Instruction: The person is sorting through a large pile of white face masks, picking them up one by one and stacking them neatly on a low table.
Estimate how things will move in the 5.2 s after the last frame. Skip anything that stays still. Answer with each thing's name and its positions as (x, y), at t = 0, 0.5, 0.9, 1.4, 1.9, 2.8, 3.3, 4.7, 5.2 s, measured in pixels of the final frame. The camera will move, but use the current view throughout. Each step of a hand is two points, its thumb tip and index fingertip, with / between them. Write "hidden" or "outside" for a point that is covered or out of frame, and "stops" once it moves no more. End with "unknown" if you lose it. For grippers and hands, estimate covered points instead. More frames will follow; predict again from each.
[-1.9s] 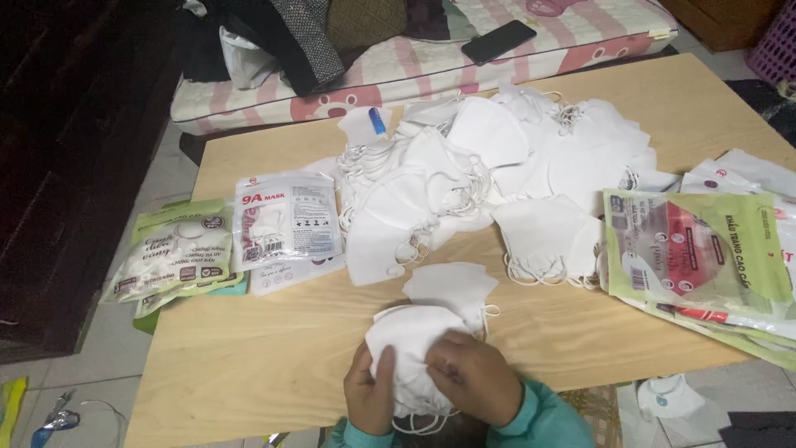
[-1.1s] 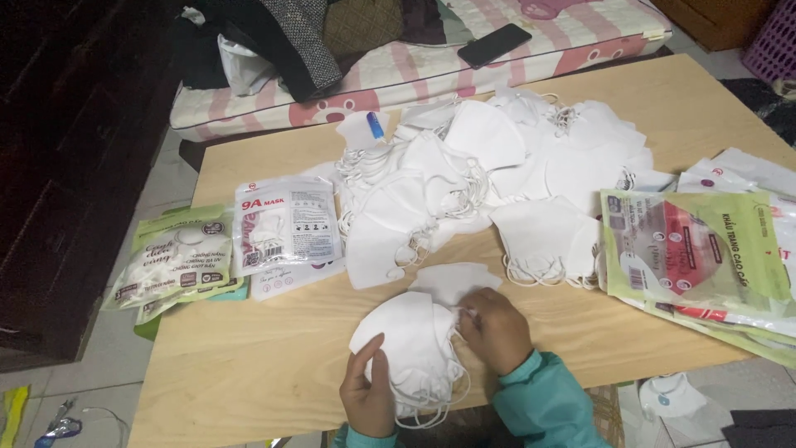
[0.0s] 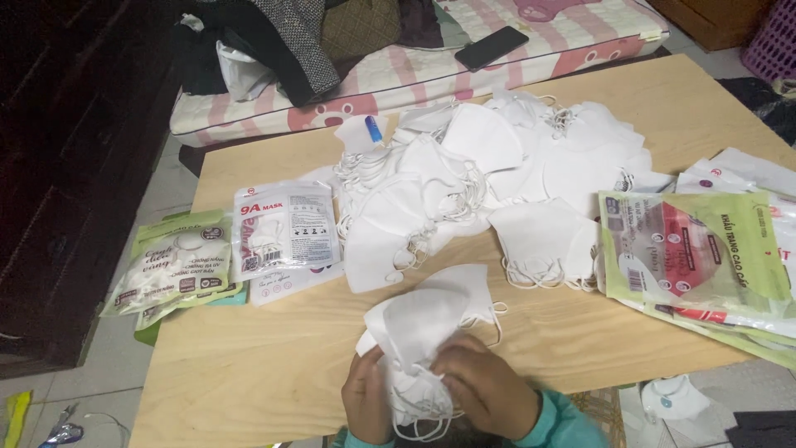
stack of white face masks: (410, 371) (410, 375) (408, 370) (412, 375) (419, 369) (426, 357) (421, 348) (441, 341) (445, 344)
white face mask: (420, 324) (414, 346) (413, 357) (417, 362) (489, 325) hidden hidden hidden hidden
left hand: (378, 370)/(389, 350) (388, 366)/(389, 355) (395, 371)/(388, 345) (385, 369)/(392, 354) (391, 364)/(387, 351) (399, 374)/(384, 346) (392, 360)/(374, 330) (405, 358)/(410, 342) (405, 355)/(414, 344)
right hand: (447, 382)/(436, 376) (447, 408)/(439, 400) (437, 416)/(431, 379) (445, 353)/(448, 331) (520, 311)/(513, 296) unknown

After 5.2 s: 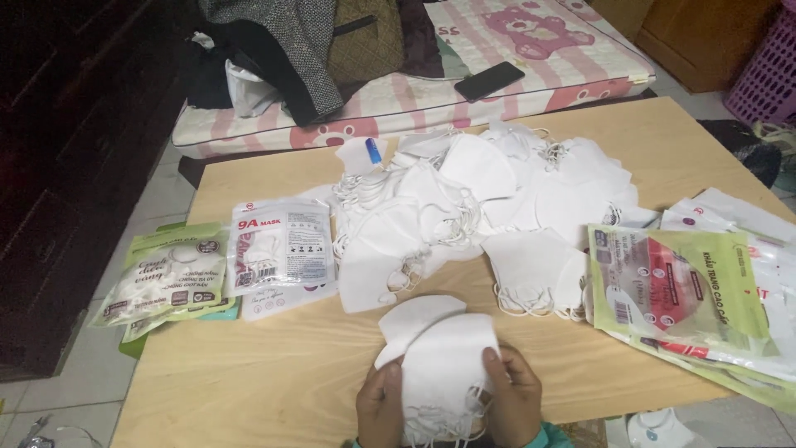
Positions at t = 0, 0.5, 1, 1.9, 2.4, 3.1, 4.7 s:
stack of white face masks: (438, 363) (438, 366) (440, 364) (427, 368) (423, 363) (427, 334) hidden
white face mask: hidden hidden (529, 263) (512, 279) (517, 283) (531, 273) hidden
left hand: (398, 373)/(407, 362) (408, 379)/(410, 363) (395, 381)/(407, 364) (401, 383)/(393, 361) (403, 382)/(396, 359) (400, 341)/(398, 330) unknown
right hand: (491, 357)/(484, 356) (487, 361)/(480, 347) (491, 359)/(485, 349) (508, 311)/(511, 298) (444, 407)/(445, 402) (529, 299)/(530, 292) (459, 343)/(468, 309)

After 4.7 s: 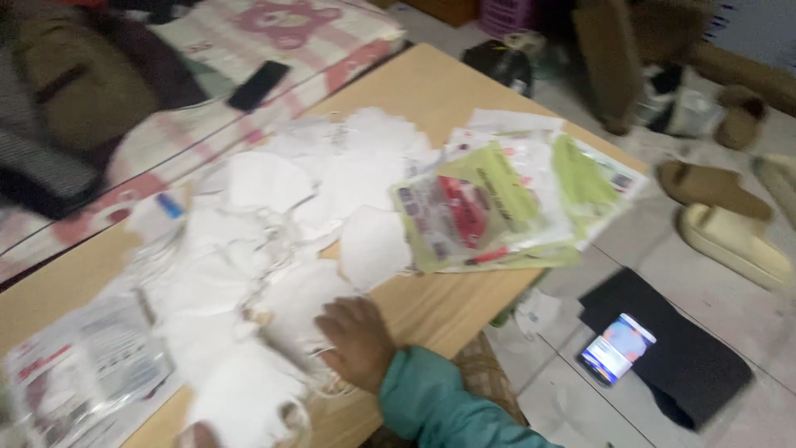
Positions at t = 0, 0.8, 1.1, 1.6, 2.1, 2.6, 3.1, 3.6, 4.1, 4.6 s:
stack of white face masks: hidden (307, 415) (308, 413) (311, 415) (306, 422) (305, 432) (305, 427) (310, 407) stops
white face mask: (302, 302) (321, 304) (322, 303) (328, 338) (288, 410) (299, 420) (298, 413) (303, 399) (301, 399) (297, 402)
right hand: (324, 354)/(318, 319) (334, 333)/(331, 326) (339, 329)/(336, 321) (357, 361)/(351, 353) (313, 440)/(311, 415) (316, 414)/(311, 371) (329, 392)/(323, 371) (321, 318)/(313, 296) (325, 297)/(319, 288) (351, 323)/(344, 303)

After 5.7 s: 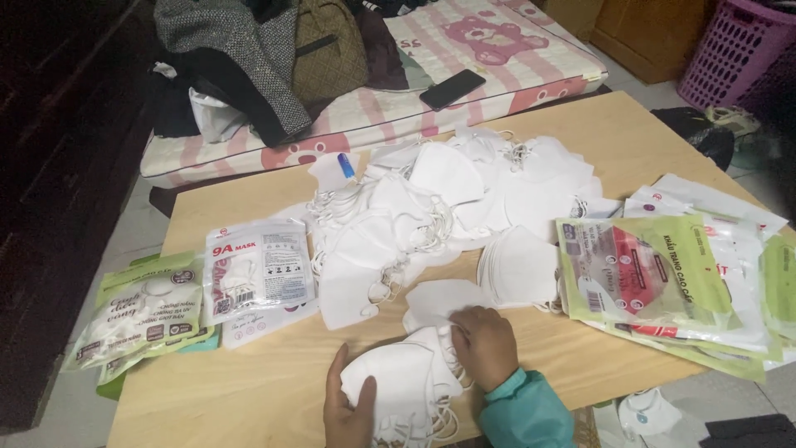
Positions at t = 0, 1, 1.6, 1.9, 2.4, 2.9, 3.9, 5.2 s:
white face mask: (445, 302) (448, 305) (446, 317) (390, 368) (389, 367) hidden hidden hidden
white face mask: hidden hidden hidden (448, 312) (447, 310) (456, 310) (386, 362) hidden
left hand: (371, 386)/(344, 349) (371, 387)/(338, 349) (368, 385)/(340, 351) (373, 387)/(336, 350) (372, 385)/(337, 349) (370, 385)/(338, 351) (367, 386)/(336, 353) (354, 390)/(356, 382)
right hand: (458, 329)/(452, 317) (453, 340)/(450, 317) (455, 353)/(450, 335) (413, 403)/(409, 394) (458, 344)/(455, 335) (474, 344)/(473, 330) (459, 351)/(454, 341) (453, 345)/(449, 336)

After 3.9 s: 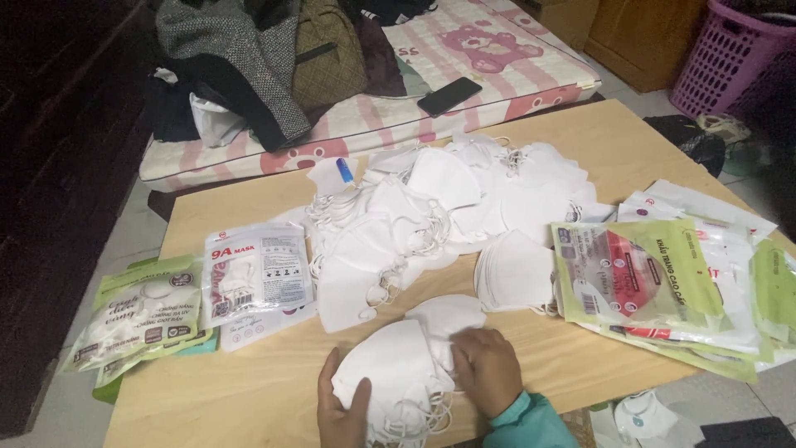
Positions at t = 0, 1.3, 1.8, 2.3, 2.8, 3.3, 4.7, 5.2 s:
white face mask: (445, 319) (444, 318) (429, 330) (398, 358) (390, 350) (388, 347) hidden hidden
white face mask: hidden hidden hidden hidden hidden hidden (474, 302) (407, 359)
left hand: (366, 388)/(336, 355) (354, 392)/(356, 385) (361, 390)/(361, 386) (369, 388)/(366, 382) (362, 392)/(362, 384) (367, 390)/(351, 371) unknown
right hand: (458, 353)/(453, 342) (452, 347)/(448, 338) (445, 362)/(442, 346) (433, 367)/(427, 349) (457, 359)/(452, 337) (479, 336)/(480, 326) (488, 318)/(487, 311) (413, 388)/(410, 381)

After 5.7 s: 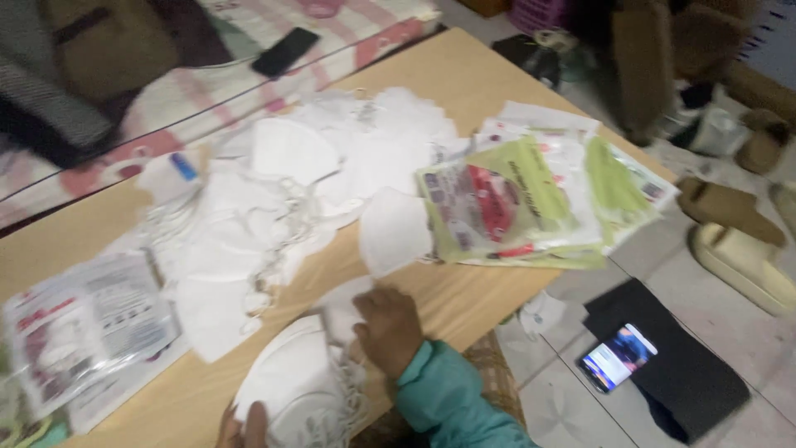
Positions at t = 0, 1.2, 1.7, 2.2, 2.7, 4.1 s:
stack of white face masks: (292, 386) (330, 298) (311, 286) (329, 273) stops
white face mask: (394, 230) (415, 233) (398, 230) (336, 337) (337, 355) (341, 357)
left hand: (260, 412)/(250, 395) (303, 307)/(298, 318) (280, 309)/(278, 311) unknown
right hand: (358, 325)/(357, 303) (398, 275)/(394, 259) (392, 261)/(389, 254) (378, 325)/(372, 310) (364, 360)/(363, 349) (373, 347)/(364, 334)

